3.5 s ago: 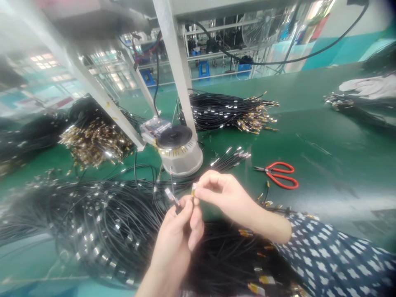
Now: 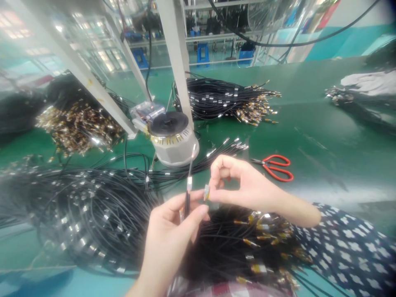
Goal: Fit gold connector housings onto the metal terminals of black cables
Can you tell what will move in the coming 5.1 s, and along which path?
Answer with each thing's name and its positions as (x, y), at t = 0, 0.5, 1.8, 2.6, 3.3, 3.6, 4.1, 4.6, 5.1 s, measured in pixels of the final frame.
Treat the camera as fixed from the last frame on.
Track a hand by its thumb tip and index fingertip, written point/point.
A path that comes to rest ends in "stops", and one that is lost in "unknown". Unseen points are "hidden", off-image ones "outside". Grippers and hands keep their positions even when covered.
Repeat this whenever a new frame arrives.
bunch of black cables with metal terminals: (187, 204) (188, 205) (177, 201) (181, 202) (181, 202) (178, 196) (178, 198) stops
small gold tape piece: (208, 197) (206, 197) (195, 192) (199, 192) (199, 192) (196, 192) stops
left hand: (208, 204)/(206, 192) (207, 206)/(205, 194) (200, 199)/(193, 188) (201, 198)/(195, 189) (201, 200)/(196, 189) (195, 190)/(196, 195) (201, 197)/(193, 204) (199, 192)/(198, 205) (198, 192)/(196, 208)
right hand: (209, 199)/(217, 183) (209, 198)/(217, 183) (201, 191)/(203, 198) (201, 194)/(207, 197) (200, 191)/(206, 194) (197, 191)/(203, 197) (199, 192)/(199, 195) (197, 190)/(199, 195) (196, 194)/(197, 192)

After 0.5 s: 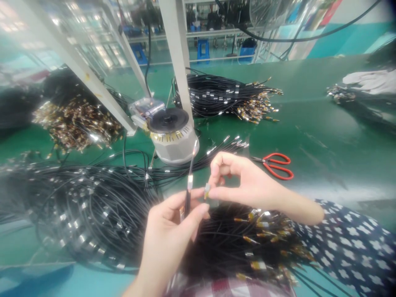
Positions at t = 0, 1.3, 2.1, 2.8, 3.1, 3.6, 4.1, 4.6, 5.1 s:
bunch of black cables with metal terminals: (188, 202) (177, 199) (181, 199) (181, 199) (178, 193) (178, 195) (180, 195) stops
small gold tape piece: (207, 195) (195, 189) (199, 190) (199, 189) (196, 190) (194, 189) (196, 187) (195, 188) hidden
left hand: (208, 204)/(205, 192) (200, 197)/(193, 186) (201, 195)/(195, 186) (201, 197)/(196, 186) (195, 187)/(196, 193) (201, 195)/(193, 202) (199, 189)/(198, 203) (199, 189)/(196, 206) (206, 193)/(200, 204)
right hand: (209, 195)/(217, 180) (202, 188)/(203, 195) (201, 192)/(208, 195) (200, 188)/(206, 191) (198, 188)/(203, 194) (199, 189)/(200, 192) (197, 187)/(200, 192) (197, 191)/(197, 190) (194, 191)/(201, 191)

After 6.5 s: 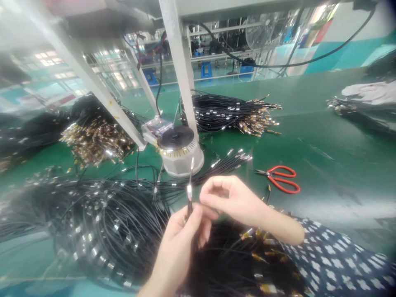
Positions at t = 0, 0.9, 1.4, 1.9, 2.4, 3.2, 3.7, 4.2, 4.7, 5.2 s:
bunch of black cables with metal terminals: (190, 210) (203, 209) (215, 209) (215, 217) (217, 221) (228, 237) (230, 237) (192, 203) (160, 211) (157, 213)
red-handled scissors: (278, 177) (279, 178) (286, 181) hidden hidden (298, 229) (293, 232) (279, 183) (276, 180) (276, 180)
left hand: (203, 204)/(215, 222) (223, 209)/(218, 220) (232, 213)/(235, 217) (228, 220)/(233, 226) (231, 223)/(235, 231) (231, 234)/(240, 243) (229, 237)/(240, 243) (207, 201)/(209, 207) (178, 206)/(185, 205) (173, 207)/(182, 207)
right hand: (198, 200)/(203, 203) (270, 173)/(267, 170) (286, 182)/(278, 187) unknown

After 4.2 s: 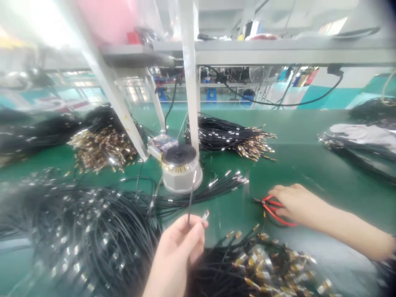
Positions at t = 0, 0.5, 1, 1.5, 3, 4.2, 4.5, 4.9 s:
bunch of black cables with metal terminals: (189, 221) (157, 226) (154, 228) (158, 225) (180, 224) (172, 231) stops
small gold tape piece: hidden hidden hidden (188, 186) (190, 208) (196, 221) stops
left hand: (204, 220)/(205, 227) (176, 223)/(181, 222) (171, 224)/(179, 224) (175, 220)/(181, 222) (196, 219)/(197, 225) (197, 226)/(192, 216) stops
right hand: (275, 207)/(269, 202) (188, 169)/(189, 176) (182, 164)/(186, 168) (181, 194)/(188, 190) (191, 215)/(192, 210) (198, 221)/(200, 225) stops

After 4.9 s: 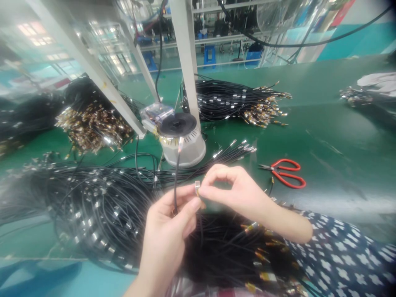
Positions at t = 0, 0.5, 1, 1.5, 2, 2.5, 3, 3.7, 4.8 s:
bunch of black cables with metal terminals: (175, 203) (178, 199) (175, 199) (175, 200) (176, 203) (188, 206) (196, 214) (226, 226) (190, 215)
small gold tape piece: (199, 192) (198, 190) (195, 190) (195, 193) (196, 194) (209, 208) hidden hidden hidden
small gold tape piece: hidden hidden hidden hidden hidden (209, 186) (204, 187) hidden (211, 196)
left hand: (201, 198)/(196, 189) (200, 189)/(198, 188) (200, 195)/(195, 204) (199, 194)/(197, 205) (203, 198)/(196, 207) (212, 219)/(207, 221) (216, 239)/(207, 231) (160, 190)/(172, 193) (200, 199)/(197, 201)
right hand: (200, 191)/(205, 197) (200, 190)/(206, 199) (200, 183)/(198, 187) (192, 189)/(197, 195) (194, 194)/(200, 195) (210, 198)/(210, 202) (215, 216)/(204, 193) (218, 220)/(222, 239) (212, 193)/(210, 188)

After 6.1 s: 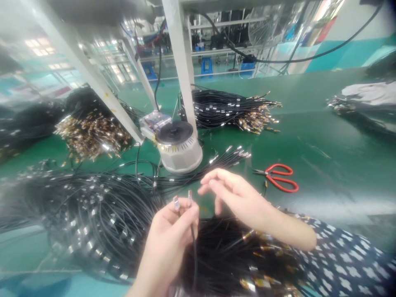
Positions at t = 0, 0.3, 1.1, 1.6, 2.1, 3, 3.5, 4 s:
left hand: (200, 203)/(197, 211) (197, 202)/(193, 207) (198, 208)/(199, 194) (199, 208)/(198, 194) (197, 205)/(198, 193) (198, 206)/(193, 213) (199, 206)/(196, 215) (201, 212)/(194, 220)
right hand: (208, 183)/(203, 188) (199, 205)/(199, 206) (195, 204)/(198, 210) (195, 203)/(197, 210) (191, 205)/(199, 211) (193, 197)/(196, 197) (190, 201)/(196, 206) (189, 205)/(198, 206)

